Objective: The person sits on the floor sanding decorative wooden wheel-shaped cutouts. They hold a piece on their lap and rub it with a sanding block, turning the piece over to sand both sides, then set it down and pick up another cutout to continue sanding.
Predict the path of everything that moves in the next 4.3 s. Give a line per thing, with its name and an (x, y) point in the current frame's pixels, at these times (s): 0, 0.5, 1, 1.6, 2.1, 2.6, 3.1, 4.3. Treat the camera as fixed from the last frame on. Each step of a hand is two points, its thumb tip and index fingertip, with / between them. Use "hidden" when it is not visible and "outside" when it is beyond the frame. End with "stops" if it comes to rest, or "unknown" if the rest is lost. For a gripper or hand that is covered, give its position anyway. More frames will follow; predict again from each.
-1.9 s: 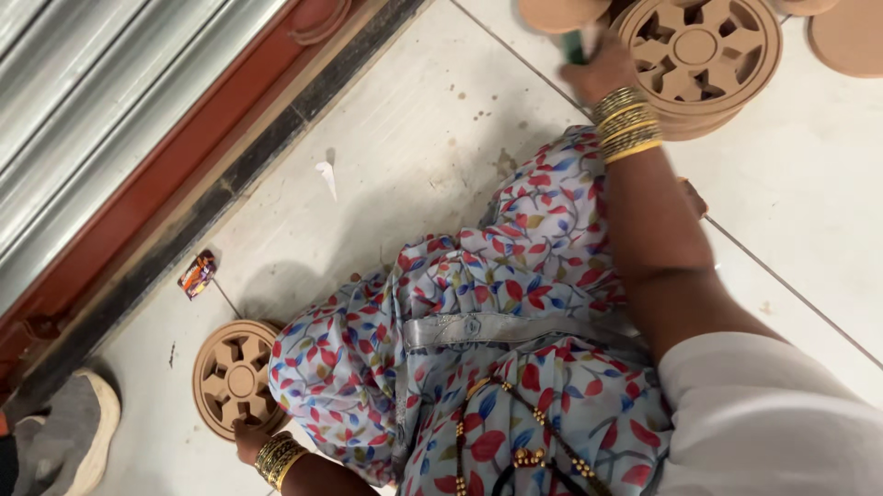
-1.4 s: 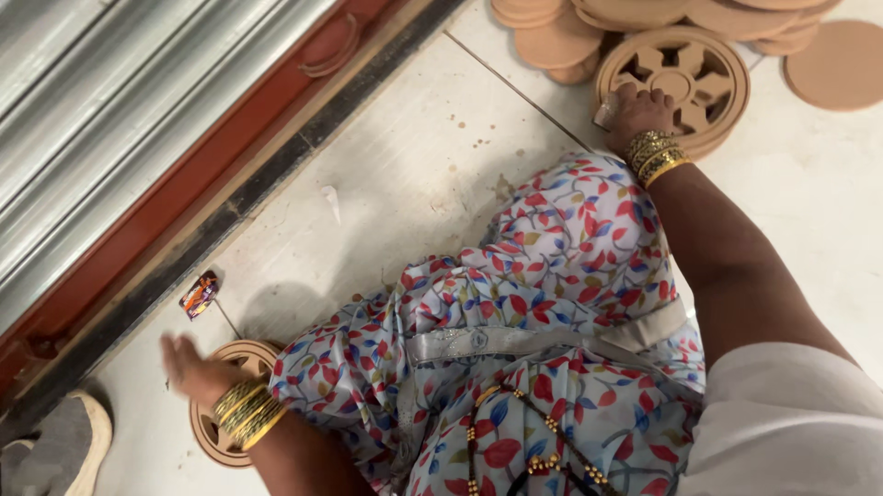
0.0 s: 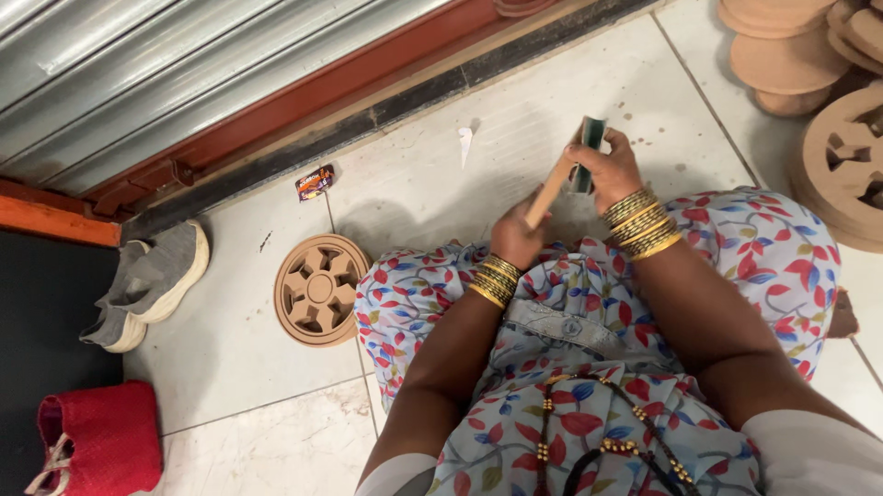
green sandpaper pad: (588, 152) (542, 140) (595, 110) (589, 119) (591, 121) (563, 129) (531, 150) (598, 127)
left hand: (550, 210)/(538, 183) (549, 203)/(547, 182) (545, 202)/(544, 187) (540, 207)/(540, 196) (543, 209)/(541, 199) (538, 214)/(536, 206) (540, 208)/(528, 184) (531, 216)/(524, 200)
right hand: (576, 148)/(594, 132) (538, 157)/(537, 141) (596, 113)/(585, 110) (590, 117)/(585, 112) (590, 112)/(583, 103) (563, 133)/(562, 119) (541, 152)/(534, 134) (596, 117)/(585, 117)

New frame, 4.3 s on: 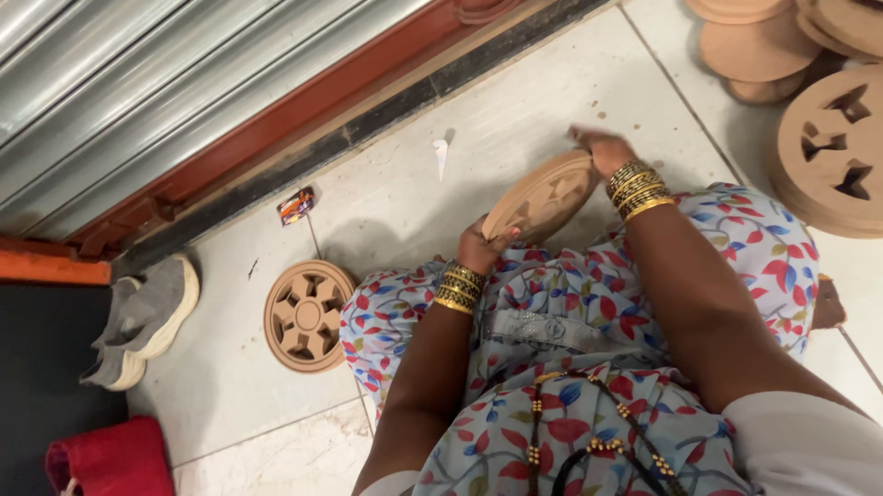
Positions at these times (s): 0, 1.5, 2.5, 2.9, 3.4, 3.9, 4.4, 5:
wooden wheel cutout: (542, 198) (550, 201) (538, 194) (542, 203) (532, 204) (506, 200) (494, 189) (444, 163)
green sandpaper pad: (578, 136) (572, 140) (577, 139) (501, 168) (587, 153) hidden hidden hidden
left hand: (521, 232)/(512, 215) (524, 235)/(513, 220) (513, 237)/(506, 228) (510, 224)/(504, 207) (499, 212)/(499, 204) (458, 188)/(467, 192) (446, 180)/(454, 182) (397, 185)/(406, 181)
right hand: (575, 128)/(564, 126) (564, 137)/(557, 130) (581, 119)/(570, 113) (501, 172)/(494, 161) (597, 118)/(591, 118) (478, 199)/(486, 174) (489, 175)/(498, 144) (497, 270)/(494, 263)

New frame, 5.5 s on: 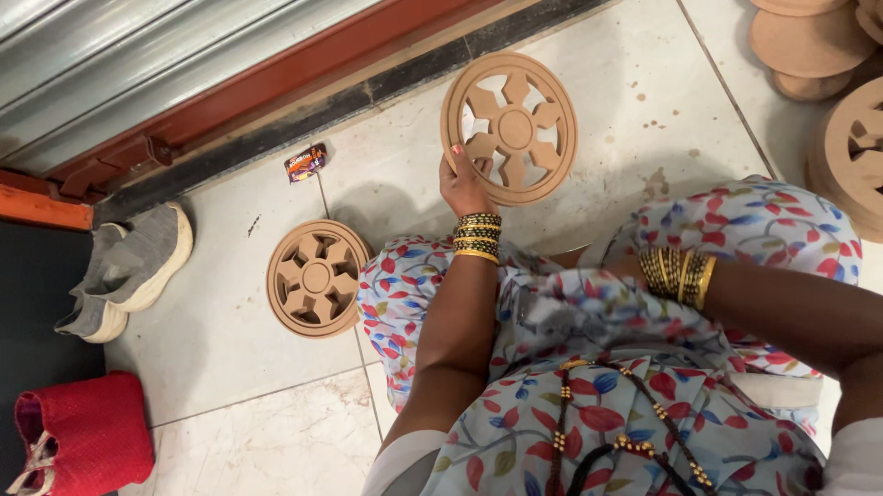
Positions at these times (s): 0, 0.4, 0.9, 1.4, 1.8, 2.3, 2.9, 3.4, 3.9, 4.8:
wooden wheel cutout: (510, 130) (529, 142) (549, 156) (553, 150) (555, 152) (555, 153) (552, 155) (558, 153) (562, 150) (565, 148)
green sandpaper pad: hidden hidden (541, 145) (525, 140) hidden hidden hidden hidden hidden (596, 126)
left hand: (456, 147)/(460, 141) (476, 147)/(482, 144) (510, 143)/(512, 143) (513, 140)/(509, 136) (518, 143)/(516, 138) (517, 145)/(514, 142) (513, 149)/(512, 144) (524, 157)/(522, 154) (528, 158)/(521, 151) (538, 161)/(532, 150)
right hand: (574, 285)/(569, 298) (572, 229)/(574, 245) (546, 146)/(555, 121) (527, 146)/(541, 108) (533, 122)/(539, 94) (542, 126)/(559, 93) (551, 146)/(579, 121) (562, 142)/(586, 118) (567, 124)/(580, 105) (595, 113)/(616, 106)

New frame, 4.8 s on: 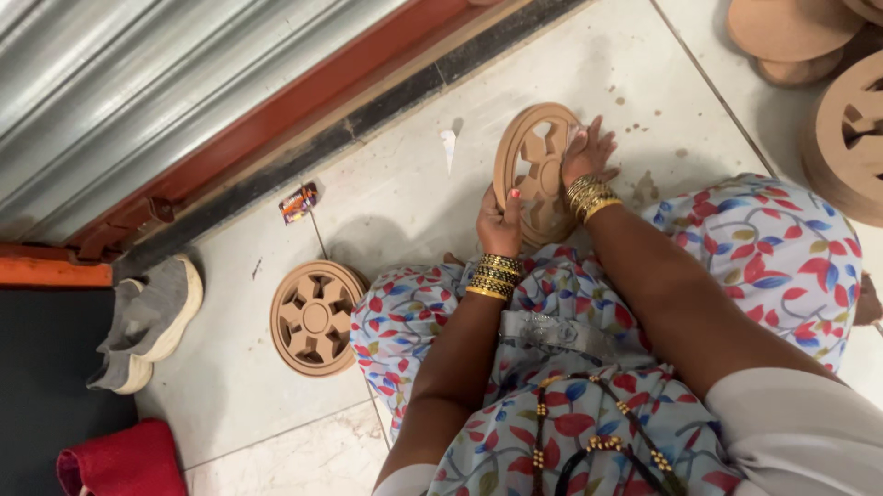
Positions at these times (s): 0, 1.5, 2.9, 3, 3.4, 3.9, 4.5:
wooden wheel cutout: (541, 174) (531, 194) (533, 187) (533, 187) (534, 187) (538, 188) (575, 187)
green sandpaper pad: (574, 143) (636, 154) hidden hidden hidden (562, 169) (566, 180)
left hand: (515, 190)/(509, 178) (465, 210)/(449, 168) (493, 179)/(486, 158) (495, 178)/(489, 157) (493, 181)/(485, 160) (507, 188)/(497, 165) (559, 220)/(544, 183)
right hand: (570, 132)/(593, 120) (661, 126)/(624, 131) (532, 162)/(539, 141) (532, 159)/(548, 132) (532, 161)/(529, 142) (562, 148)/(582, 134) (643, 125)/(598, 121)

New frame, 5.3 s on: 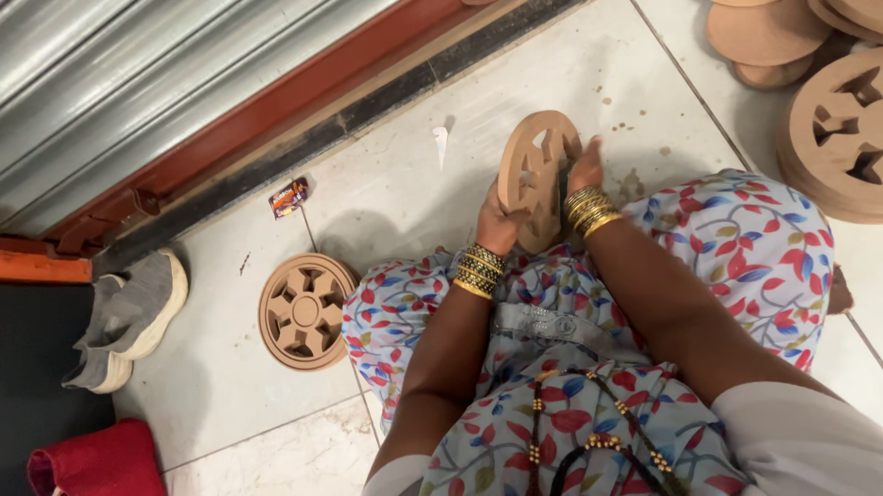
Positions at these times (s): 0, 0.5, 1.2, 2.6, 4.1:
wooden wheel cutout: (539, 180) (547, 169) (563, 175) (549, 192) (550, 199)
green sandpaper pad: (564, 186) (557, 164) (545, 124) hidden hidden
left hand: (530, 210)/(518, 174) (527, 208)/(515, 173) (549, 209)/(547, 175) (535, 225)/(532, 203) (539, 231)/(531, 214)
right hand: (598, 131)/(580, 137) (627, 107)/(612, 108) (556, 125)/(547, 101) (543, 138)/(541, 145) (549, 131)/(545, 141)

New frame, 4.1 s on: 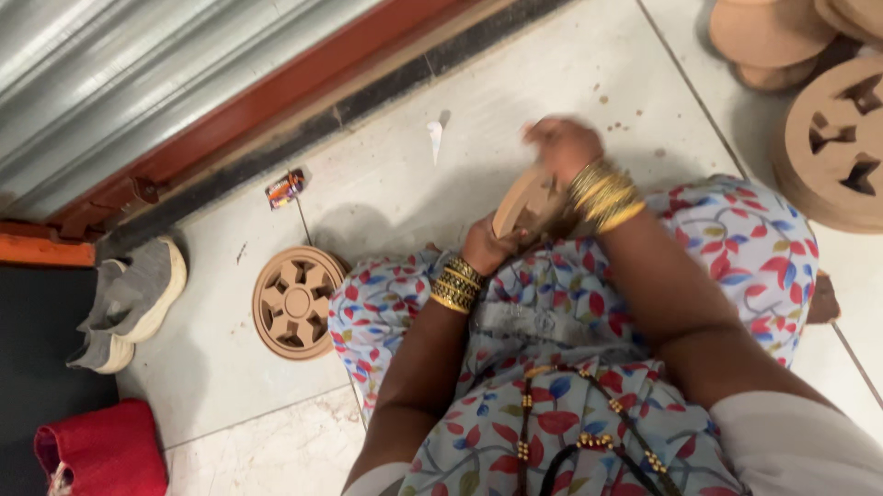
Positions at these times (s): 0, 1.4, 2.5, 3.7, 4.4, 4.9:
wooden wheel cutout: (535, 200) (544, 190) (553, 180) (280, 269) (293, 291) (292, 295)
green sandpaper pad: hidden hidden hidden (623, 134) (619, 128) (798, 57)
left hand: (523, 232)/(516, 214) (527, 234)/(522, 214) (531, 232)/(533, 209) (298, 305)/(284, 271) (315, 291)/(286, 263) (466, 192)/(452, 154)
right hand: (534, 132)/(530, 142) (499, 160)/(517, 166) (493, 158)/(510, 167) (670, 92)/(637, 119) (667, 68)/(653, 115) (777, 48)/(804, 28)

